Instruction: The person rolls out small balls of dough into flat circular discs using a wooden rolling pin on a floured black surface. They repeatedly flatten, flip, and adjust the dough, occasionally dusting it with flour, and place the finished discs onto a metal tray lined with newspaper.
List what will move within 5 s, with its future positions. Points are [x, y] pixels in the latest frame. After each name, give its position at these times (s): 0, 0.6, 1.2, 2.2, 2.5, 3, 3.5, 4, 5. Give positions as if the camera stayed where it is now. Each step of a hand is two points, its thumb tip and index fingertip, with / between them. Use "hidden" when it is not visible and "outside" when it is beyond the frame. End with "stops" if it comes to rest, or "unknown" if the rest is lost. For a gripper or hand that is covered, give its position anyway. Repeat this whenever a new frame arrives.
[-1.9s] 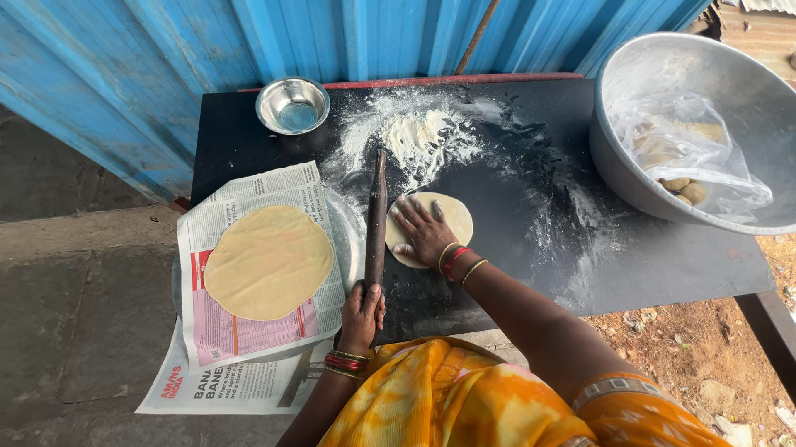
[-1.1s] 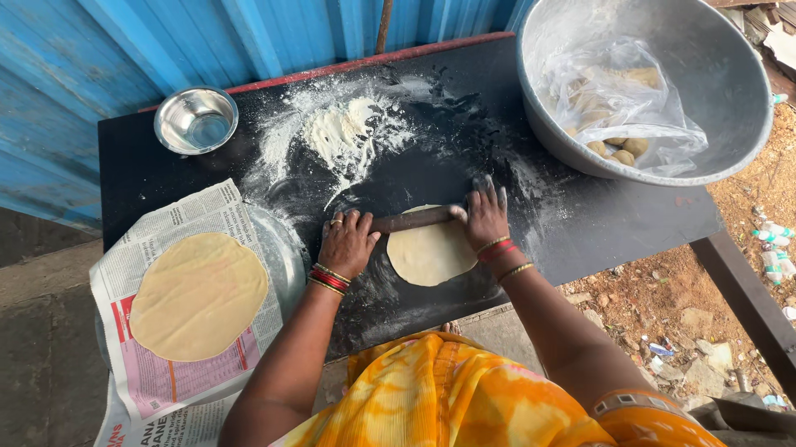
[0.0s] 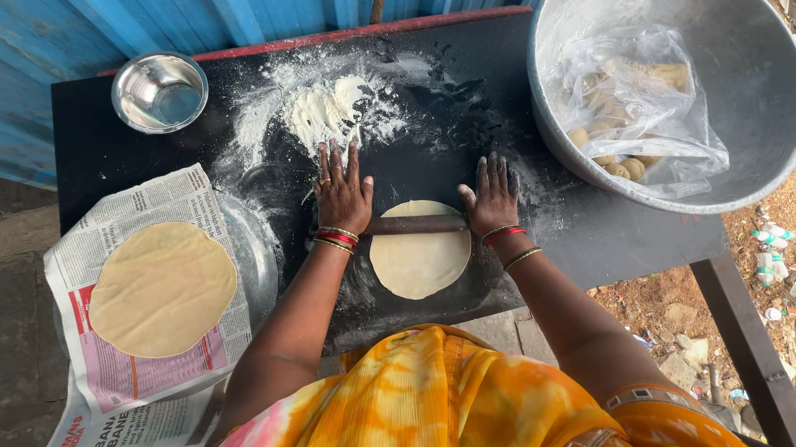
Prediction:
dark wooden rolling pin: [417, 225] [425, 217] [407, 205] [268, 272] [272, 269] [277, 261] [273, 269] [402, 283] [398, 206]
pale flat dough disc: [420, 250] [420, 250] [420, 250] [420, 250] [420, 250] [425, 245] [433, 179] [412, 239] [412, 239]
left hand: [373, 185]/[356, 150] [380, 181]/[364, 149] [355, 189]/[326, 164] [283, 326]/[302, 324] [281, 325]/[298, 321] [285, 320]/[302, 324] [288, 322]/[304, 323] [379, 320]/[366, 298] [350, 183]/[325, 169]
right hand: [462, 199]/[484, 169] [476, 184]/[491, 155] [443, 159]/[451, 127] [298, 280]/[300, 235] [353, 208]/[376, 171] [435, 212]/[441, 199] [427, 156]/[430, 126] [428, 260]/[453, 221] [429, 154]/[435, 130]

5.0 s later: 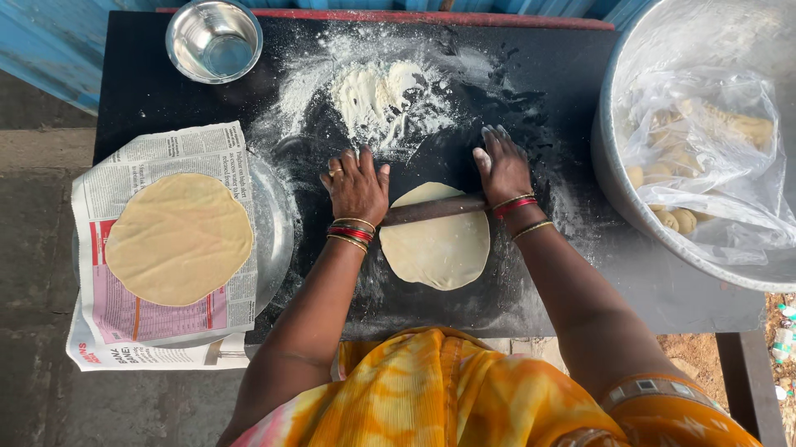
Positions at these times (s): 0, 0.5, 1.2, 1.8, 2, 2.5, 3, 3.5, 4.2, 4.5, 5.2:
dark wooden rolling pin: [430, 211] [444, 211] [426, 208] [382, 246] [345, 236] [369, 254] [452, 279] [470, 257] [460, 289] [370, 240] [418, 281]
pale flat dough disc: [435, 237] [435, 237] [435, 237] [437, 247] [442, 243] [449, 255] [455, 269] [455, 269] [455, 269] [461, 259] [448, 277]
left hand: [388, 178]/[366, 158] [400, 176]/[382, 157] [378, 186]/[359, 167] [367, 286]/[354, 275] [337, 282]/[338, 287] [349, 298]/[339, 286] [421, 259]/[407, 228] [434, 243]/[417, 222] [421, 306]/[408, 285] [356, 287]/[344, 288] [390, 307]/[378, 294]
right hand: [474, 166]/[485, 141] [491, 178]/[506, 153] [463, 162]/[474, 132] [469, 206]/[470, 193] [446, 206]/[449, 200] [494, 259]/[504, 243] [500, 248]/[514, 222] [518, 230]/[529, 203] [518, 251]/[535, 228] [487, 220]/[493, 213] [502, 297]/[515, 283]

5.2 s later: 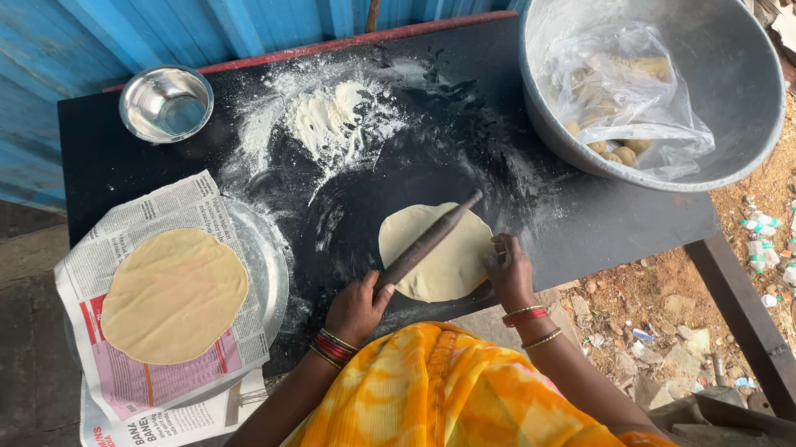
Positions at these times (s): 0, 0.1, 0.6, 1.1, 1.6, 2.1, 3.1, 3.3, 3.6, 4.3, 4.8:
dark wooden rolling pin: [410, 258] [436, 274] [442, 222] [424, 201] [390, 230] [390, 221] [297, 238] [313, 235] [415, 246] [439, 256] [441, 233]
pale flat dough disc: [437, 252] [438, 244] [438, 244] [438, 244] [438, 244] [438, 244] [427, 211] [424, 191] [435, 229] [437, 217] [437, 217]
left hand: [392, 287]/[378, 281] [401, 295]/[391, 277] [400, 201]/[384, 185] [376, 177]/[360, 170] [364, 244]/[336, 221] [387, 255]/[364, 236] [311, 284]/[325, 292] [327, 280]/[323, 284] [404, 283]/[385, 280] [400, 271]/[377, 244] [401, 235]/[378, 204]
right hand: [488, 254]/[496, 239] [488, 265]/[498, 247] [484, 200]/[495, 173] [459, 162]/[465, 134] [401, 172]/[395, 138] [392, 160]/[386, 130] [430, 174]/[412, 167] [462, 178]/[450, 162] [483, 244]/[482, 230] [481, 248]/[489, 215] [479, 215]/[487, 184]

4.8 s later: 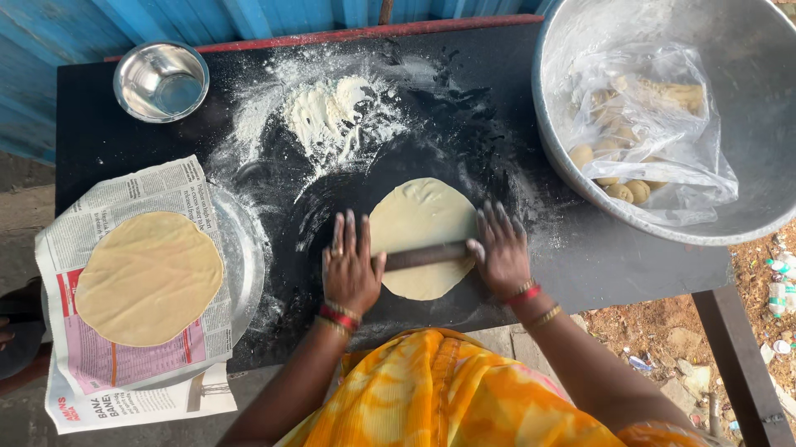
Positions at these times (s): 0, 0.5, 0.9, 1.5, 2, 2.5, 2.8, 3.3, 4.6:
dark wooden rolling pin: [425, 257] [429, 228] [434, 208] [416, 202] [437, 268] [315, 266] [299, 259] [312, 264] [412, 270]
pale flat dough disc: [424, 238] [424, 238] [424, 238] [424, 238] [424, 238] [427, 245] [440, 227] [399, 276] [407, 275]
left hand: [382, 255]/[363, 220] [393, 214]/[374, 177] [393, 180]/[378, 146] [374, 182]/[354, 149] [403, 302]/[391, 267] [308, 308]/[304, 298] [295, 310]/[302, 299] [299, 308]/[305, 300] [375, 245]/[362, 204]
right hand: [470, 243]/[483, 210] [473, 193]/[486, 163] [480, 172]/[493, 146] [455, 155]/[460, 128] [482, 250]/[490, 219] [442, 190]/[445, 179] [470, 168]/[469, 164] [468, 268]/[474, 242] [465, 249]/[487, 223]

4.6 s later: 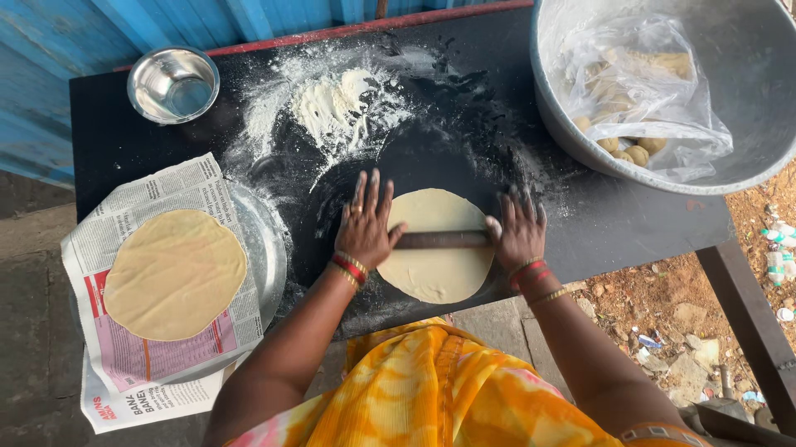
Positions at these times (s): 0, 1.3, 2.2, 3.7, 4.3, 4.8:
dark wooden rolling pin: [439, 240] [436, 223] [448, 263] [302, 229] [309, 226] [315, 227]
pale flat dough disc: [434, 246] [434, 246] [434, 246] [437, 255] [382, 274] [411, 234]
left hand: [403, 218]/[387, 180] [394, 207]/[366, 173] [408, 263]/[387, 227] [304, 270]/[318, 280] stops
right hand: [487, 215]/[505, 191] [476, 191]/[486, 162] [490, 236]/[500, 202] [443, 208]/[424, 195] [443, 280]/[428, 213] [466, 269]/[473, 233]

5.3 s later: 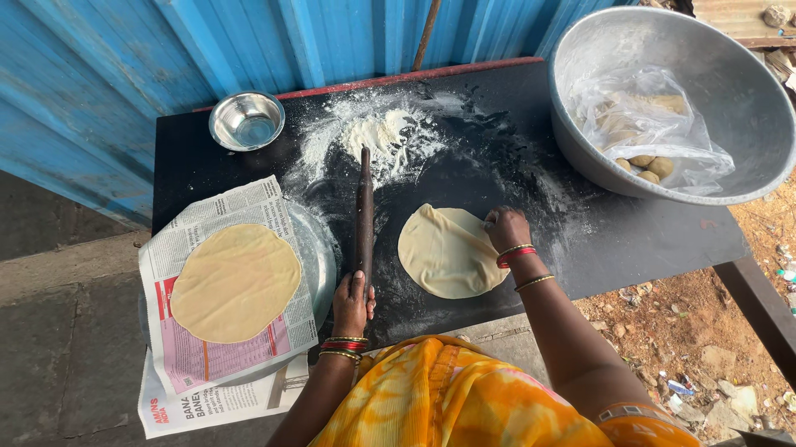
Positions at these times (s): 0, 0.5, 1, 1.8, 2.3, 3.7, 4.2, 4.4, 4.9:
dark wooden rolling pin: [363, 235] [363, 235] [407, 241] [460, 242] [479, 276] [349, 233] [358, 233] [364, 233] [384, 239]
pale flat dough disc: [453, 252] [462, 245] [463, 242] [460, 241] [460, 241] [434, 241] [458, 233] [465, 232] [470, 235]
left hand: [359, 270]/[368, 282] [360, 272]/[370, 285] [400, 275]/[389, 275] [425, 244]/[398, 219] [442, 292]/[424, 262] [348, 275]/[360, 290] [353, 273]/[364, 289] [358, 273]/[366, 290] [378, 276]/[375, 287]
right hand: [487, 224]/[491, 220] [471, 221]/[485, 196] [450, 236]/[463, 201] [493, 228]/[498, 203] [517, 267]/[521, 239] [465, 243]/[432, 197] [500, 249]/[502, 215] [500, 234]/[515, 208] [405, 277]/[402, 239]

